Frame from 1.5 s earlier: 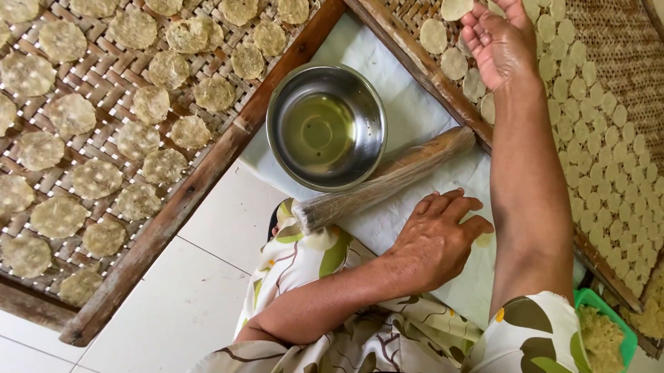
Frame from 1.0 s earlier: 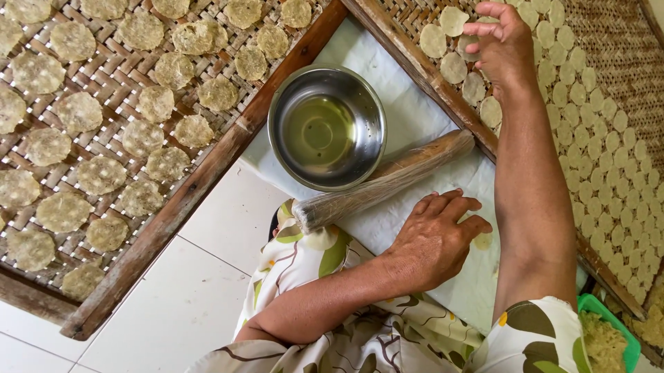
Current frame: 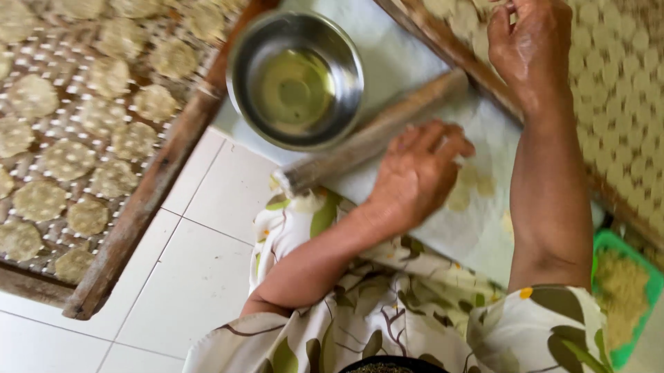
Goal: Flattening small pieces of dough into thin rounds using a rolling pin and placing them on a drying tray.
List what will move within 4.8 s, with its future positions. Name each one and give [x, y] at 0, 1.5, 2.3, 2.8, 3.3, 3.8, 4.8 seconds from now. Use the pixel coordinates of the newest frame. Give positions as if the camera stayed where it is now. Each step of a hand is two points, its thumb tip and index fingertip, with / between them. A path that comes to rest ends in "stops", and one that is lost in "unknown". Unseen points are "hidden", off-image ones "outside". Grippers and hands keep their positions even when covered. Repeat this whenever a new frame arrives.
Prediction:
thin dough round: [458, 197] [454, 204] [487, 166] outside outside outside hidden
left hand: [445, 175]/[467, 157] [428, 143]/[432, 134] [440, 148]/[449, 138] [474, 181]/[485, 166] [467, 185]/[483, 166] [469, 185]/[486, 168] [464, 166]/[481, 146]
right hand: [505, 16]/[498, 3] [448, 198]/[446, 174] [500, 154]/[495, 124] outside outside outside unknown

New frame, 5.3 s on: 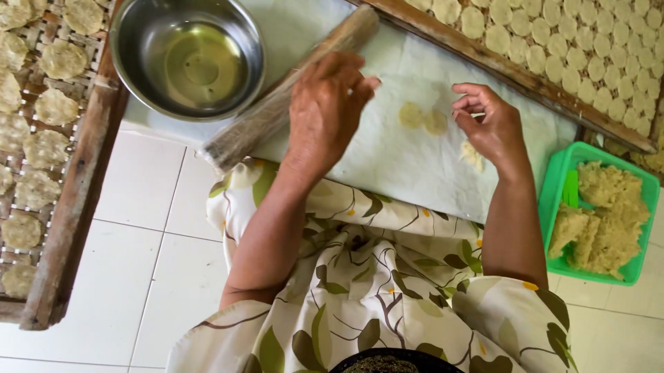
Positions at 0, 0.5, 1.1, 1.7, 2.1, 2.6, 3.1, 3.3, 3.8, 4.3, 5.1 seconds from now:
thin dough round: [436, 122] [435, 126] [427, 128] [438, 120] [474, 54] outside outside outside hidden hidden hidden
thin dough round: [411, 115] [411, 115] [411, 115] [411, 115] [411, 115] [411, 115] [411, 115] [411, 115] [411, 115] [411, 115] [426, 128]
left hand: [377, 92]/[362, 95] [362, 91]/[362, 85] [356, 97]/[357, 87] [359, 99]/[361, 89] [380, 108]/[384, 96] [405, 125]/[408, 110] [395, 123]/[400, 103] [396, 125]/[402, 106] [397, 126]/[403, 108] [372, 89]/[379, 70] [362, 102]/[372, 83]
right hand: [454, 114]/[455, 90] [421, 138]/[426, 113] [434, 128]/[431, 100] [453, 120]/[447, 86] [502, 53]/[500, 7] outside outside outside outside unknown

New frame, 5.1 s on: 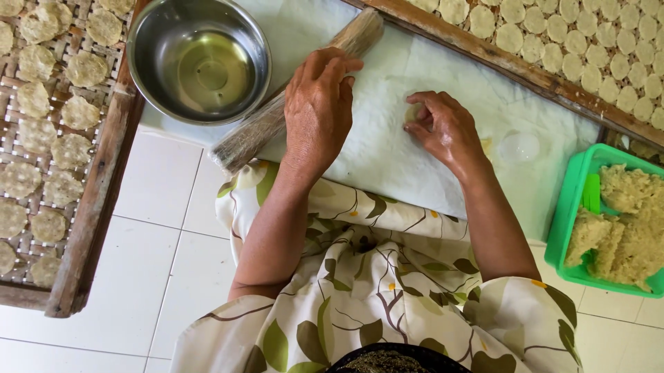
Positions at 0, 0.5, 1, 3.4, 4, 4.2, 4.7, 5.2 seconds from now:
small dough scrap: [486, 147] [486, 147] [486, 147] [486, 147] [486, 147] [486, 147] [472, 171] [438, 151]
left hand: [348, 82]/[356, 65] [353, 86]/[356, 66] [357, 89]/[361, 69] [326, 84]/[348, 46] [324, 78]/[357, 47] [335, 83]/[372, 55] [351, 82]/[387, 61] [357, 83]/[400, 67]
right hand: [408, 128]/[409, 100] [429, 121]/[428, 87] [432, 117]/[439, 80] outside [445, 142]/[422, 123] [499, 174]/[484, 152] [482, 181]/[491, 177] [453, 165]/[448, 141]

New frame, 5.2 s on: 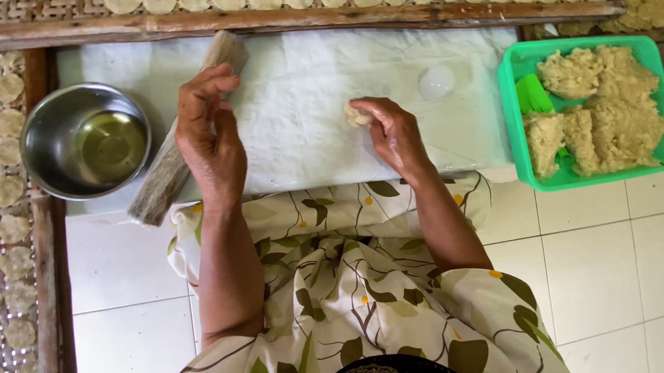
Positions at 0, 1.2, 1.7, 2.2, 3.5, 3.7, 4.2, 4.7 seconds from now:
small dough scrap: [357, 114] [348, 102] stops
green plastic spatula: [535, 98] [535, 98] [529, 103] [624, 71] [600, 127] [590, 127] [567, 132] [624, 108]
left hand: [220, 112]/[235, 86] [284, 72]/[279, 83] [289, 73]/[286, 81] [285, 73]/[284, 81] [288, 82]/[289, 88] [288, 83]/[289, 88] [290, 84]/[290, 88] [298, 81]/[296, 83]
right hand: [377, 120]/[356, 103] [573, 137]/[589, 115] [539, 115]/[548, 110] [619, 81]/[626, 81] [639, 136]/[629, 133] [625, 132]/[620, 130] [587, 140]/[595, 146] [635, 121]/[653, 108]

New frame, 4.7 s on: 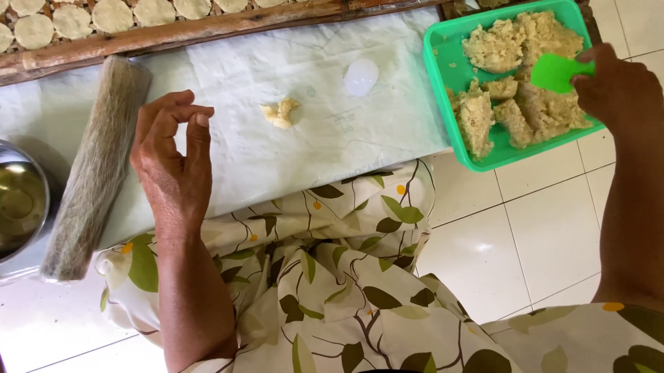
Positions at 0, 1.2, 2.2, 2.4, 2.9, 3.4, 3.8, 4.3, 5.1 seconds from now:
green plastic spatula: [558, 73] [506, 75] [479, 67] [491, 67] [357, 102] [286, 97] [328, 91] [466, 42] [469, 63]
large dough lump: hidden [461, 65] [475, 42] [487, 38] [330, 92] [259, 113] [286, 131] stops
plastic-wrapped wooden rolling pin: [96, 168] [96, 168] [96, 168] [96, 168] [96, 168] [96, 168] [96, 168] [96, 168] [155, 187]
left hand: [203, 112]/[204, 114] [211, 126]/[211, 123] [214, 130]/[214, 128] [209, 131]/[209, 128] [186, 128]/[184, 124] [180, 126]/[178, 123] [181, 132]/[172, 122] [161, 157]/[126, 125] [174, 180]/[159, 144]
right hand: [571, 83]/[585, 67] [520, 70]/[530, 61] [490, 64]/[494, 53] [505, 61]/[510, 50] [360, 97]/[358, 82] [312, 132]/[280, 110] [344, 104]/[322, 82] [467, 53]/[459, 40] [352, 114]/[335, 87]

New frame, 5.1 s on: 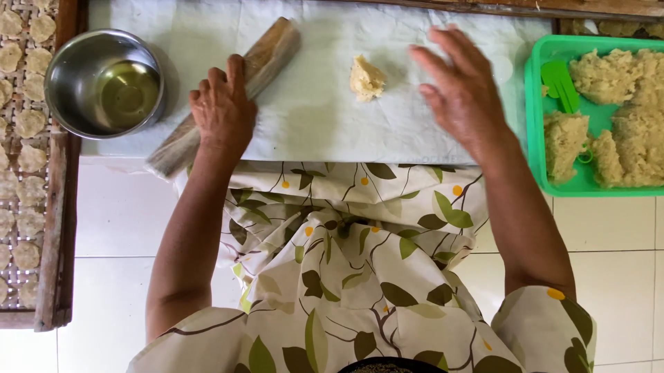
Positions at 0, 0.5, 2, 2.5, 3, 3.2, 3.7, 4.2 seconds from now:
plastic-wrapped wooden rolling pin: [223, 98] [332, 70] [330, 77] [338, 72] [334, 81] [329, 86] [331, 105] [326, 98]
left hand: [239, 103]/[238, 65] [350, 75]/[332, 39] [330, 100]/[325, 38] unknown
right hand: [420, 87]/[414, 52] [396, 95]/[384, 46] [379, 103]/[381, 53] [381, 34]/[385, 10] [381, 41]/[382, 10] [381, 56]/[379, 25] [379, 112]/[395, 73] [390, 129]/[394, 84]

